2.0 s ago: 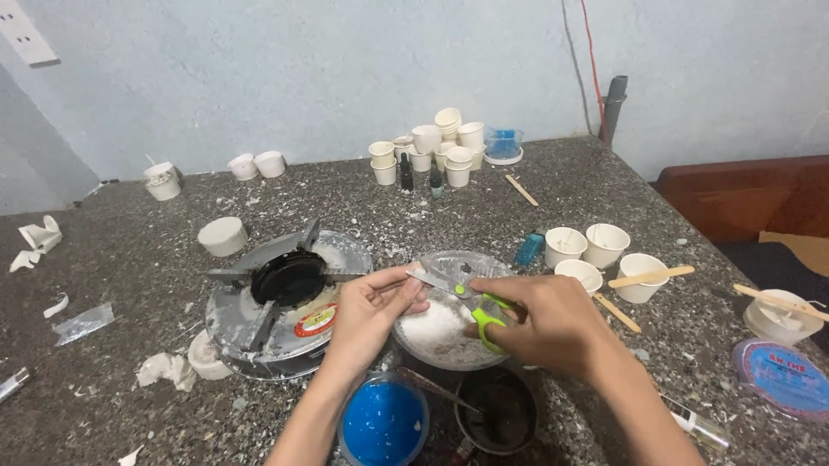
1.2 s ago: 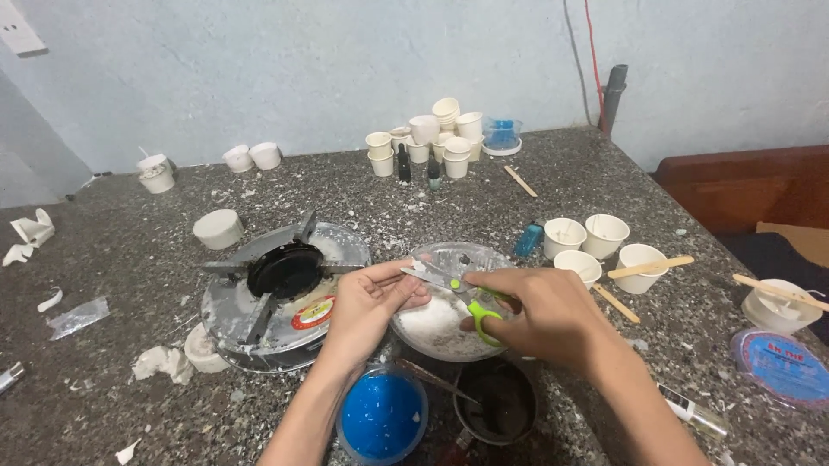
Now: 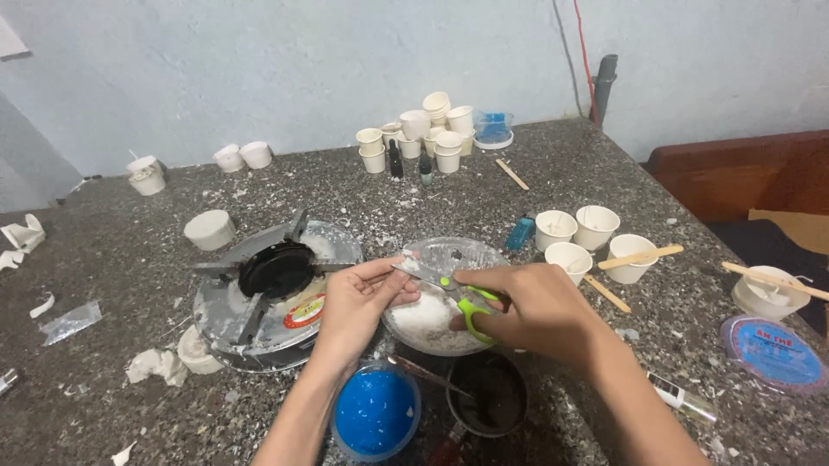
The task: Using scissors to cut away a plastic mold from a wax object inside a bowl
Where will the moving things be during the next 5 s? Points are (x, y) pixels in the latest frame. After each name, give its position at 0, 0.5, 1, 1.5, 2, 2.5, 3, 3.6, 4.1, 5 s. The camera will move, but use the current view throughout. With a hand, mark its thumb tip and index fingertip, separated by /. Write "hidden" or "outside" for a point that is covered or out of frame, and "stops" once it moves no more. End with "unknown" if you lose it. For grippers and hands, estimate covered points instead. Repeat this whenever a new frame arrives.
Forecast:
right hand: (479, 309)/(452, 270) (481, 311)/(454, 271) (485, 306)/(458, 276) (476, 315)/(450, 275) (477, 312)/(454, 280) (469, 310)/(458, 275) (453, 316)/(454, 272) (454, 315)/(453, 274) (479, 317)/(453, 281) (472, 316)/(452, 275)

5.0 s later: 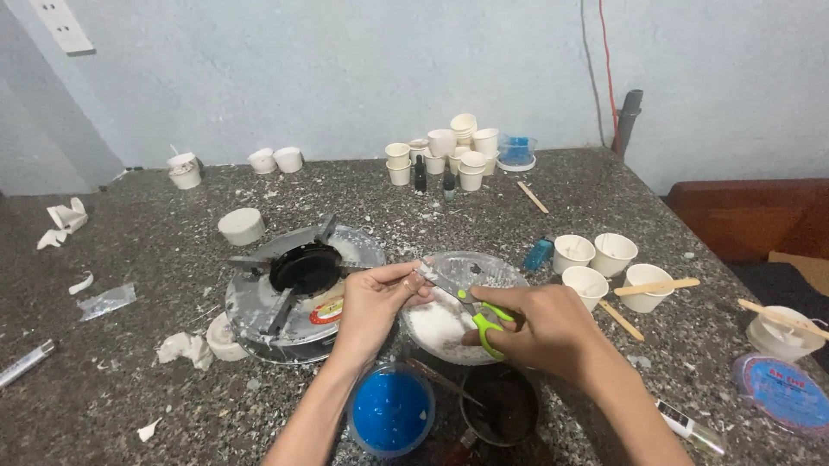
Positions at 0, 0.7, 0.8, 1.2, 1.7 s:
right hand: (489, 330)/(472, 290) (495, 334)/(475, 294) (491, 330)/(475, 294) (467, 340)/(468, 301) (484, 330)/(469, 294)

